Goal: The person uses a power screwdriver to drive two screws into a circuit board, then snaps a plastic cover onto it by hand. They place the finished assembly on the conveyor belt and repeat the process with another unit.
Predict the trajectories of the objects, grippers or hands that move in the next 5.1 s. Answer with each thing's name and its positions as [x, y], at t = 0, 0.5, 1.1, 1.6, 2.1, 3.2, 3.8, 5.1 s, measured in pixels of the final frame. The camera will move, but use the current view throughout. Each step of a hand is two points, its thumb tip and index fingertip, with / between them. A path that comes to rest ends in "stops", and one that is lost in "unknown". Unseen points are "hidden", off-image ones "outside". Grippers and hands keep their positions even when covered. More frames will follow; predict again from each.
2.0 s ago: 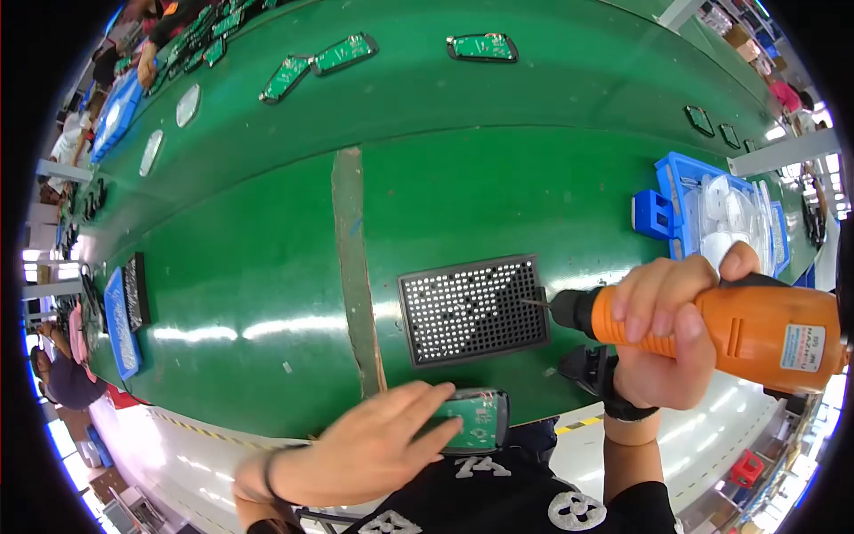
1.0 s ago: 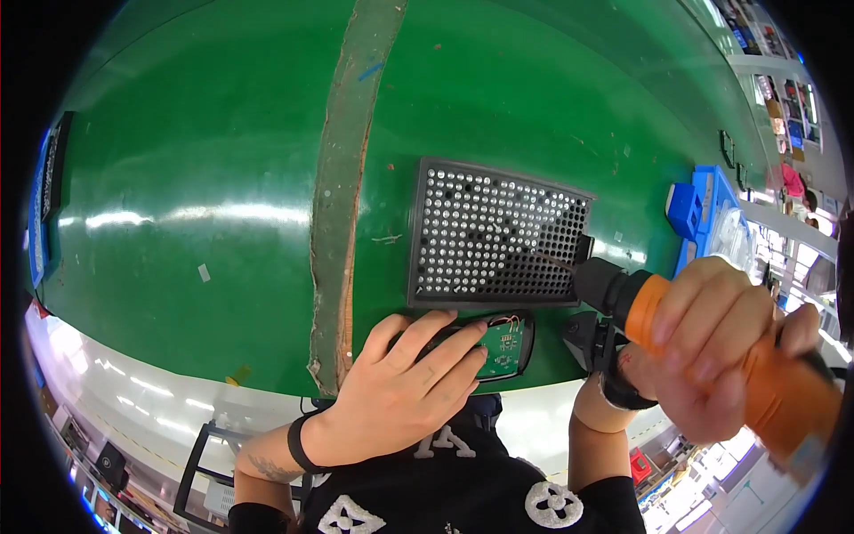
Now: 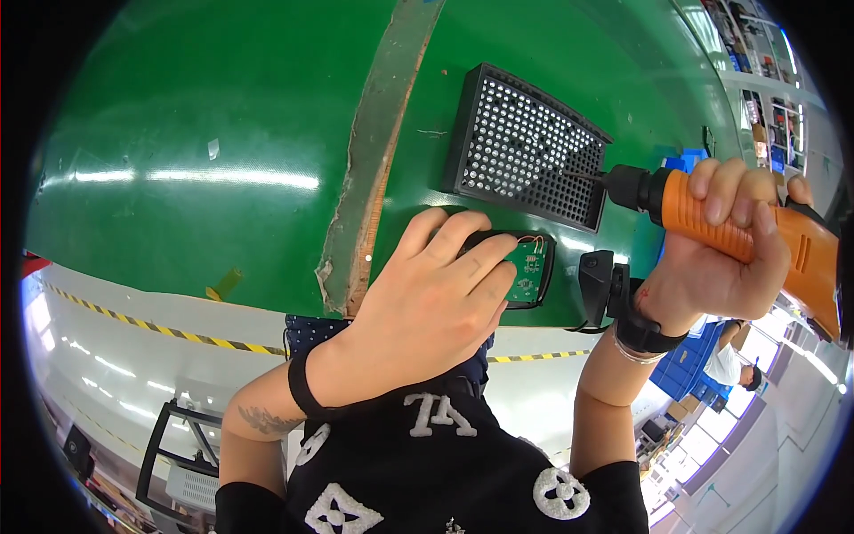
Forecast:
orange power screwdriver: [734, 227] [733, 245] [643, 430] [638, 436] [635, 434] [708, 392] [721, 291] [721, 389]
green circuit board in black housing: hidden hidden [498, 277] hidden hidden [488, 285] [479, 284] [479, 282]
right hand: [768, 223]/[797, 171] [764, 279]/[806, 224] [632, 507]/[705, 480] [628, 502]/[701, 484] [629, 506]/[693, 484] [700, 473]/[776, 410] [757, 359]/[812, 270] [741, 459]/[788, 416]

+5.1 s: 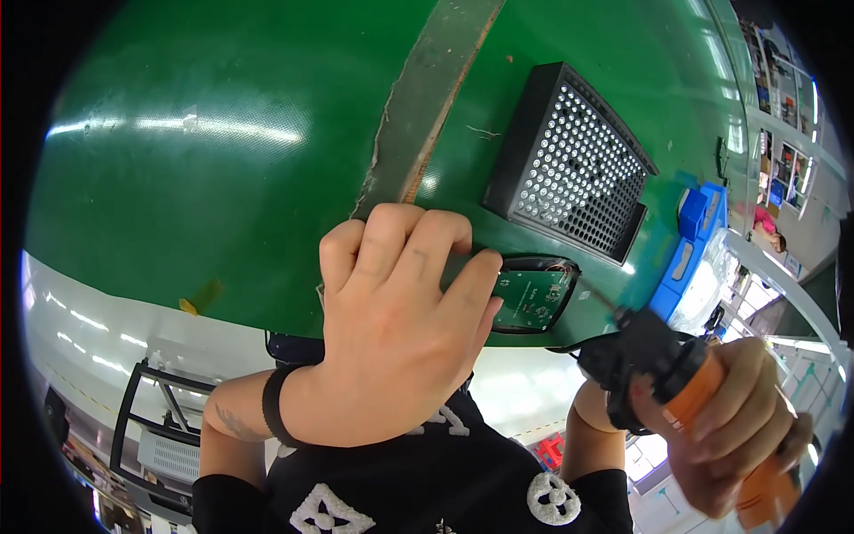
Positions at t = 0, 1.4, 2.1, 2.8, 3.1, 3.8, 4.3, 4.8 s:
orange power screwdriver: [714, 421] hidden [749, 381] [704, 271] stops
green circuit board in black housing: [520, 294] hidden [490, 270] [430, 200] [494, 160] [557, 228] [543, 220] [545, 272]
clear plastic cover: hidden hidden hidden hidden hidden [534, 272] [535, 304] [545, 272]

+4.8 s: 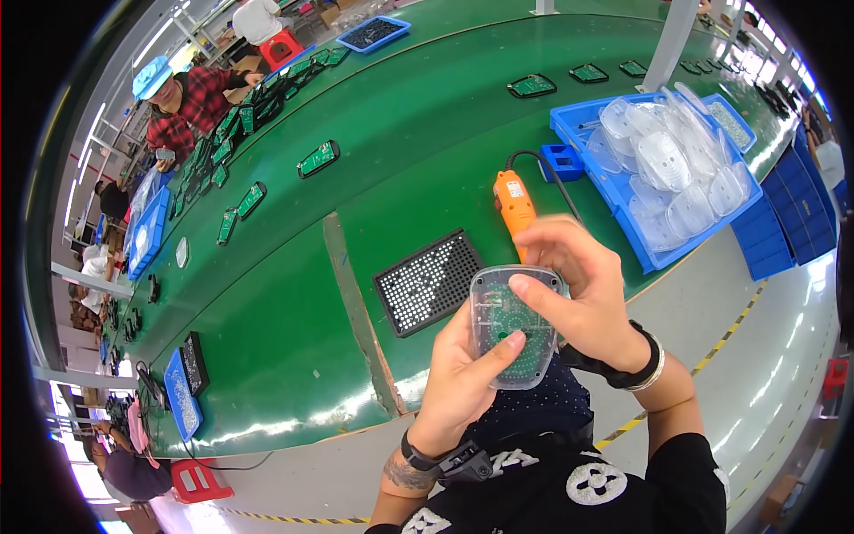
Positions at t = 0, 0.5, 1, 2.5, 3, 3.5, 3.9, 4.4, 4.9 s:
green circuit board in black housing: [514, 327] [504, 328] [489, 334] [303, 129] stops
clear plastic cover: [514, 327] [504, 328] [489, 334] [303, 129] stops
green circuit board in black housing: [318, 159] [318, 159] [318, 159] [301, 173] [329, 248] [489, 283] [506, 301] [520, 310] [444, 276]
clear plastic cover: hidden hidden hidden hidden [683, 208] [513, 306] [507, 299] [519, 308] [445, 277]
left hand: [522, 335]/[510, 283] [514, 338]/[500, 300] [482, 310]/[478, 310] [298, 183]/[288, 173] [321, 243]/[326, 222] [471, 290]/[486, 247] [523, 324]/[504, 255] [527, 339]/[519, 296] [436, 289]/[418, 262]
right hand: [516, 285]/[515, 259] [517, 301]/[526, 261] [495, 305]/[510, 267] [693, 234]/[704, 191] [676, 232]/[696, 191] [542, 369]/[572, 278] [529, 370]/[509, 291] [527, 336]/[519, 262] [560, 295]/[548, 268]

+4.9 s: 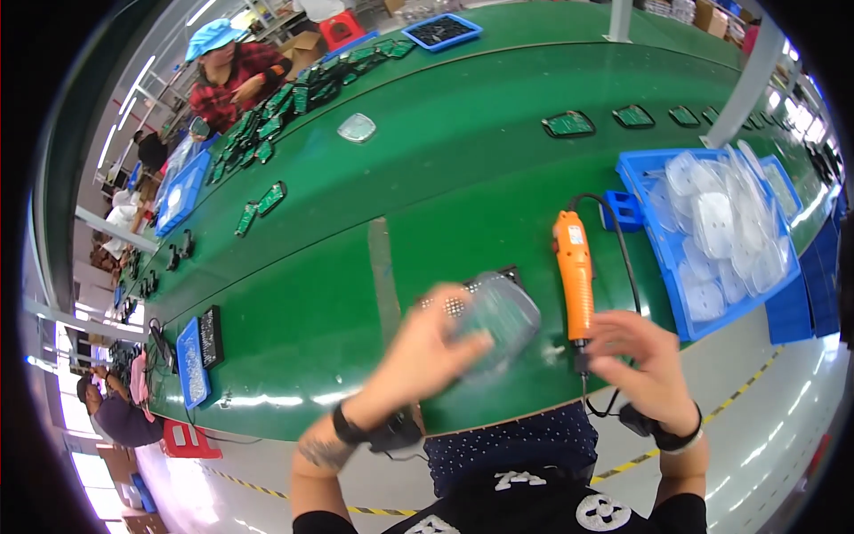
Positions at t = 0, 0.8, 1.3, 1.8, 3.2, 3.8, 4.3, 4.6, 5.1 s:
green circuit board in black housing: [494, 324] [278, 149] stops
clear plastic cover: [494, 324] [278, 149] stops
green circuit board in black housing: [271, 199] [256, 209] [286, 206] [498, 373] [548, 369] [545, 371] [524, 388] [371, 264] [294, 176]
clear plastic cover: hidden hidden hidden hidden [547, 368] [544, 371] [523, 388] [371, 264] [294, 176]
left hand: [478, 328]/[463, 294] [259, 217]/[259, 197] [291, 214]/[288, 204] [479, 366]/[500, 339] [551, 379]/[534, 334] [540, 370]/[533, 343] [515, 363]/[506, 361] [361, 235]/[371, 242] [242, 229]/[234, 227]
right hand: [602, 361]/[596, 331] [749, 301]/[745, 312] [709, 249]/[722, 230] [720, 253]/[727, 240] [566, 395]/[575, 351] [560, 394]/[570, 356] [541, 407]/[537, 374] [595, 405]/[593, 372] [724, 342]/[730, 319]

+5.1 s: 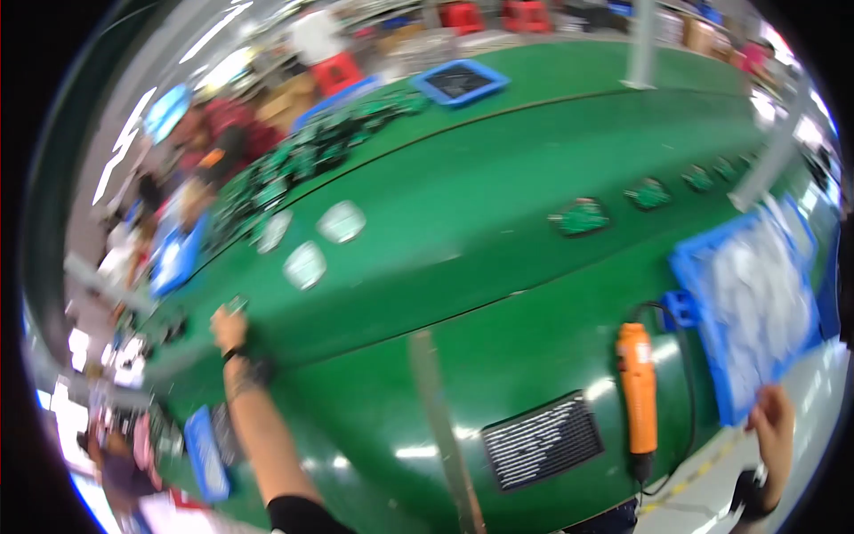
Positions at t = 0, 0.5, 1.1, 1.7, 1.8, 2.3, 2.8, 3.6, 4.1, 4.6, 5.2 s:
orange power screwdriver: [638, 394] [638, 394] [638, 394] [638, 394] [638, 394] [638, 394] [638, 394] [663, 384] [665, 412] [604, 421] [607, 421]
green circuit board in black housing: [235, 310] [222, 326] [576, 478] [607, 525] [604, 521] [606, 521] [574, 500] [358, 211] hidden hidden hidden
clear plastic cover: hidden [737, 297] [591, 499] [580, 492] [579, 490] [590, 502] [566, 493] [358, 211] hidden hidden hidden
green circuit board in black housing: [579, 218] [579, 218] [579, 218] [579, 218] [579, 218] [579, 218] [579, 218] [548, 222] [540, 514] [554, 487] [558, 487]
left hand: [230, 314]/[221, 310] [223, 311]/[218, 305] [540, 485]/[524, 430] [597, 522]/[580, 465] [596, 520]/[583, 466] [598, 521]/[595, 485] [562, 497]/[550, 470] [542, 240]/[537, 216] [529, 532]/[541, 507] [549, 511]/[553, 492] [549, 511]/[554, 494]
right hand: [751, 409]/[756, 388] [730, 314]/[737, 299] [643, 501]/[647, 452] [619, 495]/[621, 458] [615, 496]/[614, 460] [614, 500]/[613, 484] [601, 482]/[606, 460] [647, 429]/[653, 363] [706, 386]/[701, 377] [636, 390]/[637, 406] [637, 398]/[645, 415]

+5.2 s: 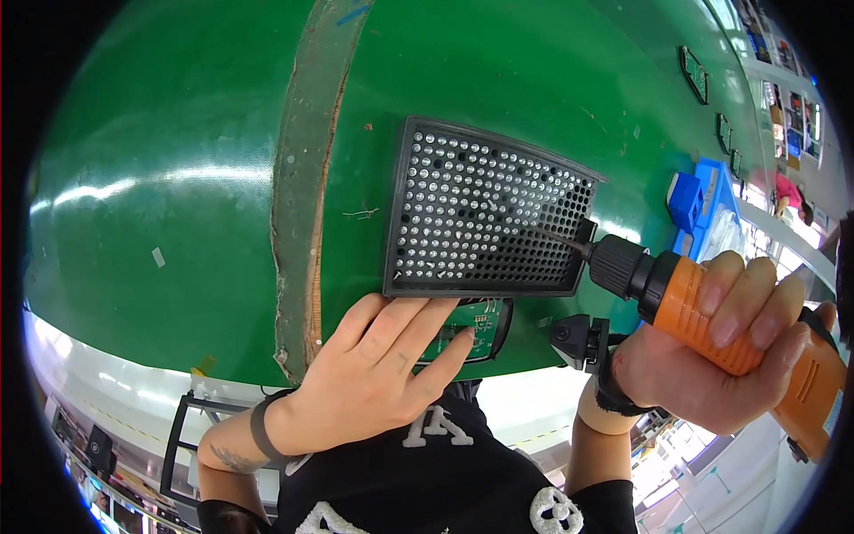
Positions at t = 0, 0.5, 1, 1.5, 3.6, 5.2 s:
orange power screwdriver: [727, 327] [729, 347] [681, 461] [664, 476] [603, 472] [672, 393]
green circuit board in black housing: [460, 330] [466, 327] [453, 324] [453, 324] [457, 322] [435, 327]
left hand: [429, 366]/[448, 338] [441, 373]/[460, 343] [468, 387]/[480, 371] [469, 403]/[477, 397] [427, 350]/[434, 329] [408, 336]/[399, 298]
right hand: [799, 344]/[761, 362] [795, 372]/[778, 372] [737, 519]/[788, 449] [713, 529]/[767, 472] [624, 517]/[691, 494] [728, 462]/[713, 445]

